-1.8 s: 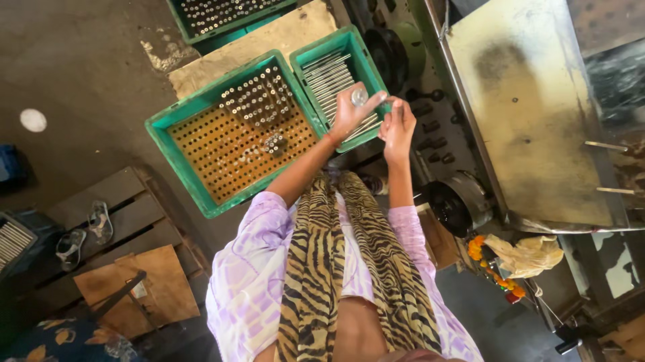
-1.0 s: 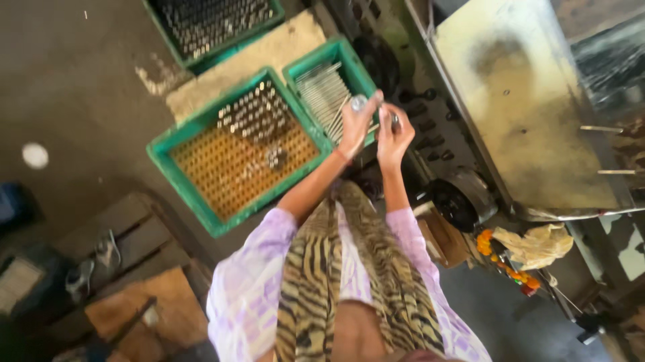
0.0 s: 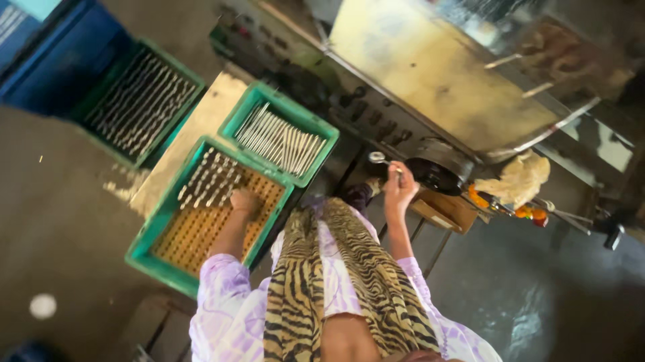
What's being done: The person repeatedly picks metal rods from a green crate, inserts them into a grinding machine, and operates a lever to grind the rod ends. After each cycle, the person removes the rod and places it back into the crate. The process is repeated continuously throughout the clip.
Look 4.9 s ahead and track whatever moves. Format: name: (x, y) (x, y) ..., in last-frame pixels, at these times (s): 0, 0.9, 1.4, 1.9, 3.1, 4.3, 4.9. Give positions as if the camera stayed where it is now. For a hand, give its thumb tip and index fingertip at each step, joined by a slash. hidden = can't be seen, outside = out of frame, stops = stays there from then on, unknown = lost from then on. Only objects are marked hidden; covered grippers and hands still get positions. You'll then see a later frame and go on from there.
ring-shaped metal clamp with screw: (377, 158) (370, 141) (369, 172) (368, 144) (377, 153) (418, 167) (390, 143)
steel rod: hidden (357, 168) (362, 177) (352, 174) (362, 182) (412, 172) (370, 171)
small metal wrench: (399, 175) (397, 163) (382, 174) (395, 162) (400, 172) (342, 211) (411, 175)
left hand: (256, 204)/(253, 201) (368, 152)/(370, 134) (374, 183)/(378, 166) (378, 145)/(372, 148) (389, 154)/(386, 153) (441, 178)/(428, 174) (401, 152)/(396, 150)
right hand: (391, 166)/(392, 163) (392, 155)/(388, 149) (387, 163)/(385, 177) (394, 155)/(390, 157) (394, 172)/(393, 172) (351, 214)/(345, 203) (404, 179)/(415, 192)

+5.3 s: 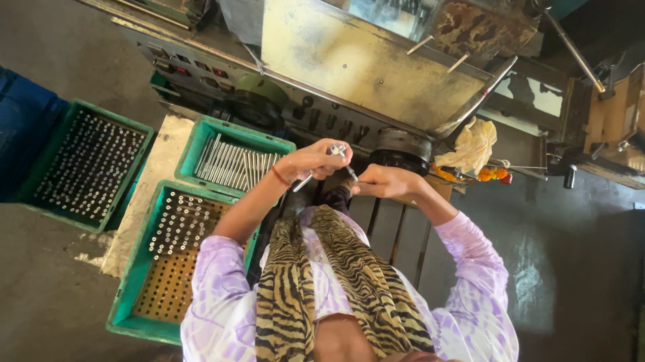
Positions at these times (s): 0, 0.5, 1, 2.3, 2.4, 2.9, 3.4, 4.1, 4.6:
ring-shaped metal clamp with screw: (337, 151) (336, 132) (388, 68) outside outside outside outside outside outside
steel rod: (312, 174) (314, 162) (367, 99) outside outside outside outside outside outside
long steel machine lever: (575, 51) (575, 51) (575, 51) (580, 31) (580, 30) (582, 27) (582, 30) (591, 28) (590, 31)
small metal wrench: (353, 175) (359, 158) (411, 101) hidden hidden hidden hidden hidden hidden
left hand: (347, 162)/(344, 162) (349, 140)/(348, 140) (409, 73)/(400, 75) outside outside outside outside outside outside
right hand: (356, 189)/(366, 192) (355, 164)/(355, 180) (405, 103)/(398, 125) (627, 45)/(614, 65) (628, 45)/(614, 64) (629, 45)/(612, 64) (616, 55)/(606, 77) (594, 72)/(613, 72) (480, 169)/(464, 171)

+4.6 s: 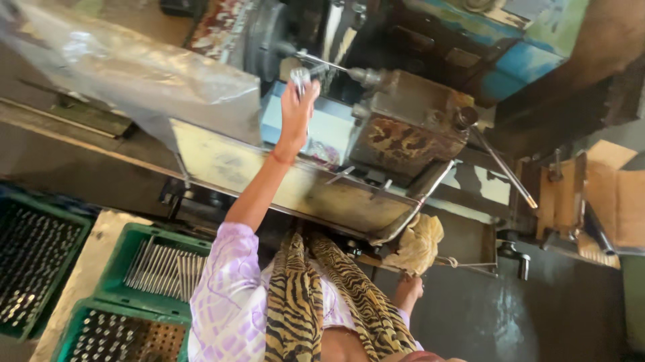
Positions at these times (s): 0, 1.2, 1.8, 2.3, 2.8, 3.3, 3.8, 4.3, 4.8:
ring-shaped metal clamp with screw: (299, 76) (134, 266) (161, 282) (158, 308) (147, 297) (231, 269) (260, 280) (276, 284) (262, 286)
steel rod: (300, 89) (129, 277) (160, 291) (155, 317) (152, 303) (183, 315) hidden hidden hidden
small metal wrench: hidden hidden (193, 278) (181, 290) (184, 289) (261, 280) (285, 288) (298, 294) (285, 295)
left hand: (316, 83)/(311, 89) (146, 267)/(128, 267) (176, 268)/(178, 285) (162, 295)/(154, 312) (156, 285)/(165, 290) (189, 314)/(185, 306) outside outside outside/(153, 361)
right hand: (424, 271)/(410, 272) (392, 251)/(400, 250) (205, 274)/(207, 282) (179, 285)/(177, 290) (166, 290)/(168, 283) (252, 280)/(256, 268) (277, 289)/(280, 281) (292, 293)/(294, 288) (277, 294)/(279, 288)

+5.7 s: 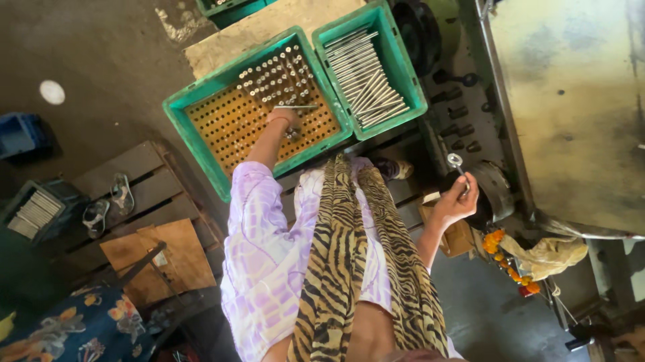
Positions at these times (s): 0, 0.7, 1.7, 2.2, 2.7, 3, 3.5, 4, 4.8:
ring-shaped metal clamp with screw: (455, 160) (445, 166) (445, 132) (462, 146) (531, 143) (606, 155) outside outside outside
steel rod: hidden hidden (413, 154) (453, 148) (514, 143) (593, 154) outside outside outside
small metal wrench: (467, 185) (455, 192) (461, 169) (471, 169) (537, 175) (597, 190) hidden hidden hidden
left hand: (302, 129)/(299, 123) (295, 123)/(289, 125) (442, 144)/(451, 129) (469, 165)/(478, 146) (545, 166)/(539, 156) (622, 181)/(616, 169) outside outside outside
right hand: (463, 177)/(467, 173) (453, 182)/(455, 179) (462, 161)/(463, 153) (485, 167)/(459, 170) (539, 177)/(534, 172) (604, 192)/(597, 181) outside outside outside

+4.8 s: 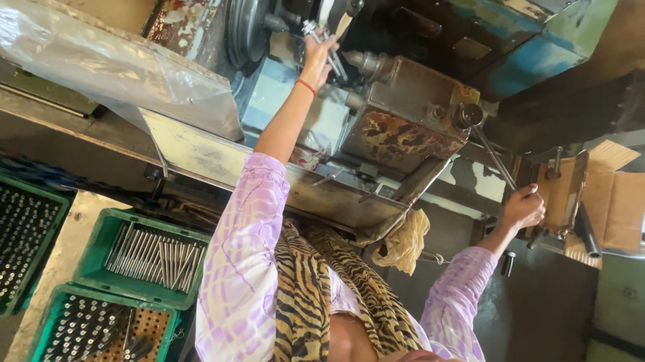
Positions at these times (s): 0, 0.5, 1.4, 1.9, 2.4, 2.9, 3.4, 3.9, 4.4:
ring-shaped metal clamp with screw: (309, 30) (303, 33) (285, 44) (280, 43) (282, 42) (274, 22) (195, 203) (139, 266) (124, 303)
ring-shaped metal clamp with screw: (319, 32) (311, 31) (298, 35) (293, 32) (293, 31) hidden hidden hidden hidden
steel rod: (324, 55) (323, 51) (305, 55) (302, 52) (303, 51) (294, 58) (192, 209) (140, 273) (122, 315)
steel rod: (334, 56) (334, 51) (318, 52) (317, 43) (318, 42) (318, 54) hidden hidden hidden
long steel machine lever: (495, 159) (497, 159) (496, 158) (491, 163) (495, 160) (500, 178) stops
left hand: (338, 26)/(325, 20) (336, 29)/(317, 23) (303, 19)/(298, 16) (297, 18)/(289, 13) (298, 17)/(288, 10) (298, 29)/(291, 39) (211, 198)/(196, 208) (154, 252)/(151, 272) (128, 290)/(129, 307)
right hand: (538, 180)/(525, 195) (541, 179)/(527, 192) (538, 179)/(528, 190) (525, 183)/(515, 197) (526, 182)/(524, 190) (408, 267)/(398, 262) (373, 262)/(374, 250) (172, 261)/(174, 270) (156, 279)/(152, 280)

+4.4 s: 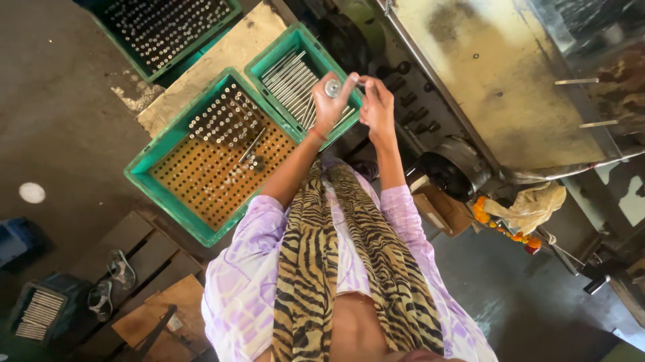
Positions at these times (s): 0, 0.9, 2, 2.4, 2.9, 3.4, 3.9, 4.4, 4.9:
ring-shaped metal clamp with screw: (334, 88) (397, 54) (401, 143) (384, 148) (367, 129) (375, 114) (376, 122) (383, 134) (390, 138)
steel rod: (331, 96) (341, 108) hidden hidden hidden hidden hidden hidden hidden
steel rod: (252, 145) (252, 145) (255, 140) (268, 147) (307, 120) (358, 136) (365, 125) (370, 136) (358, 156)
small metal wrench: (362, 84) (423, 81) (420, 164) (404, 168) (391, 147) (396, 140) (396, 142) (404, 159) (408, 166)
left hand: (353, 75)/(338, 93) (355, 105)/(352, 100) (256, 146)/(248, 140) (266, 142)/(265, 141) (304, 109)/(303, 100) (379, 124)/(383, 105) (388, 139)/(385, 124) (402, 147)/(394, 140) (406, 151)/(397, 149)
right hand: (371, 82)/(359, 85) (417, 73)/(418, 70) (413, 157)/(416, 153) (398, 163)/(400, 159) (383, 143)/(384, 137) (391, 136)/(395, 128) (408, 140)/(390, 148) (402, 159)/(407, 154) (403, 160)/(409, 157)

